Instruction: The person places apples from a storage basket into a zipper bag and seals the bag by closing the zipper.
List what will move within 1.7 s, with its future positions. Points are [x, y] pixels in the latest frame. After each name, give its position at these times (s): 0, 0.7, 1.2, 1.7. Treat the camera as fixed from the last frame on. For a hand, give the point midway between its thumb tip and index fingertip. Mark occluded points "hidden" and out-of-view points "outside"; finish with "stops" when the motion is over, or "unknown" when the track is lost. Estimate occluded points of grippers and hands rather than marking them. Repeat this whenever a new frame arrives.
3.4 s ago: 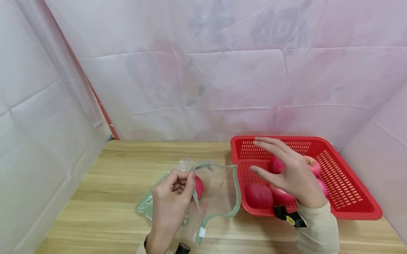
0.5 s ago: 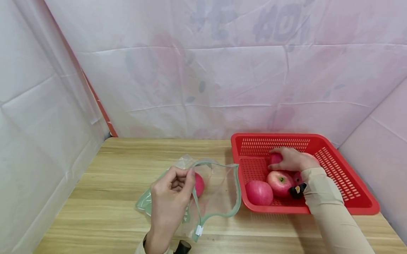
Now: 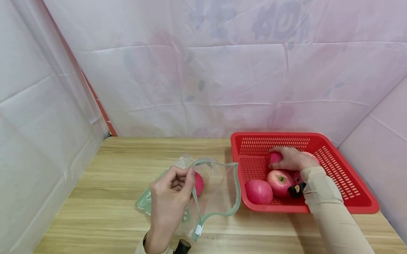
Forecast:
right hand: [277, 162] [276, 162] [274, 159] [272, 155]

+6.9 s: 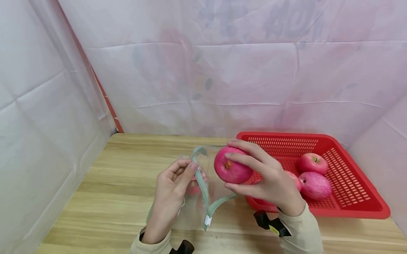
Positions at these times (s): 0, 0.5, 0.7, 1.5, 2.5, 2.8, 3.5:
deep pink apple: [233, 165] [228, 171] [228, 173] [227, 173] [200, 191] stops
left hand: [204, 167] [204, 167] [203, 166] [204, 167] [203, 167] [197, 165] [189, 162]
right hand: [232, 172] [226, 179] [224, 181] [224, 182] [230, 178] [236, 172] [250, 160]

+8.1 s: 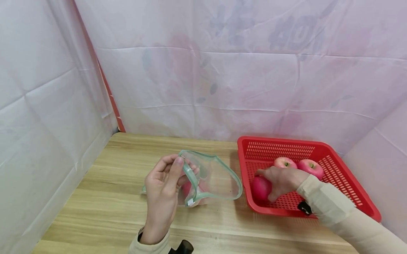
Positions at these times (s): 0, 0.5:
large pink apple: [263, 188] [266, 178]
right hand: [271, 193] [273, 183]

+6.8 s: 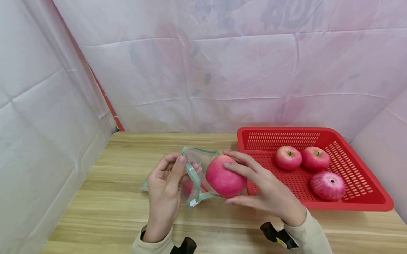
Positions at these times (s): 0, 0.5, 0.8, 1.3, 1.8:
large pink apple: [226, 176] [220, 179] [207, 193] stops
right hand: [231, 186] [229, 182] [234, 177] [241, 170] [270, 157]

